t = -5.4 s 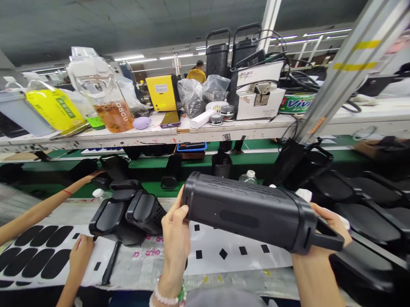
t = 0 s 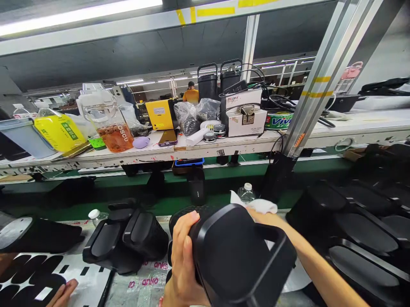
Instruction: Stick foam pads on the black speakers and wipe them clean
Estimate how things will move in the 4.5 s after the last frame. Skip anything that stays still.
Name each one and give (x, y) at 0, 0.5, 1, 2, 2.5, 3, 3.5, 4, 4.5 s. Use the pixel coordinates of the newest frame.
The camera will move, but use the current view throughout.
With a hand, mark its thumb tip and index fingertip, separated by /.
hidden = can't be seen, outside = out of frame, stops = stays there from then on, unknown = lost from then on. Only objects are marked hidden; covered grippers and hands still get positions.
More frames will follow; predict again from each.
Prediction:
black speaker with handle: hidden (223, 256) (200, 239) (197, 247) (199, 252) (207, 249) (209, 235) (208, 232) (206, 232)
white wiping cloth: hidden (284, 186) (268, 188) (259, 197) (266, 205) (274, 214) (249, 199) (220, 254) (218, 253)
clear plastic bottle with white cap: (246, 194) (246, 194) (246, 194) (236, 200) (237, 198) (238, 196) (242, 208) (246, 209) (246, 209)

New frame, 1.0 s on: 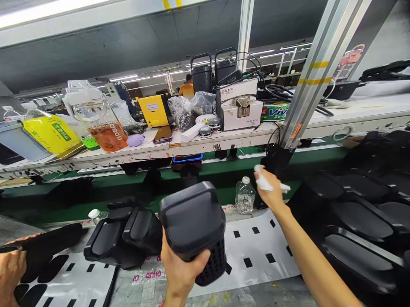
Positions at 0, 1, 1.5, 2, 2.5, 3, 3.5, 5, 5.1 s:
black speaker with handle: (197, 235) (193, 243) (196, 247) (204, 243) (208, 229) (207, 226) (205, 227) (210, 225) (210, 224)
white wiping cloth: (266, 181) (257, 190) (264, 198) (272, 206) (247, 192) (218, 247) (216, 247) (244, 238) (255, 240)
clear plastic bottle with white cap: (245, 196) (234, 195) (235, 192) (236, 190) (240, 202) (244, 202) stops
left hand: (204, 244)/(178, 219) (196, 246)/(177, 218) (177, 253)/(174, 223) (178, 229)/(178, 215) (218, 244)/(197, 220) (216, 246)/(202, 218) (216, 245)/(204, 219) (210, 219)/(211, 212) (210, 219)/(211, 211)

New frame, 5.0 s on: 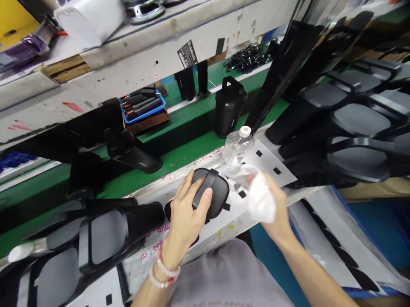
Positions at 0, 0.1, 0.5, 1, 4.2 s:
black speaker with handle: (209, 193) (208, 192) (208, 191) (208, 191) (181, 170)
white wiping cloth: (259, 194) (271, 191) (270, 216) (281, 216) hidden
left hand: (208, 189)/(204, 177) (207, 189)/(203, 175) (234, 228)/(239, 217) (243, 235)/(239, 225) (169, 154)/(158, 174)
right hand: (245, 184)/(241, 179) (262, 178)/(255, 175) (284, 204)/(264, 193) (281, 196)/(268, 183) unknown

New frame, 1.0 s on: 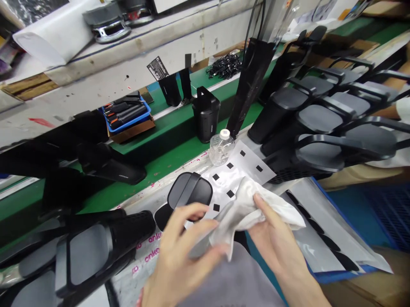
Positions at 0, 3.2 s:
black speaker with handle: (190, 195) (163, 176)
left hand: (218, 233)/(215, 224) (152, 162)/(141, 182)

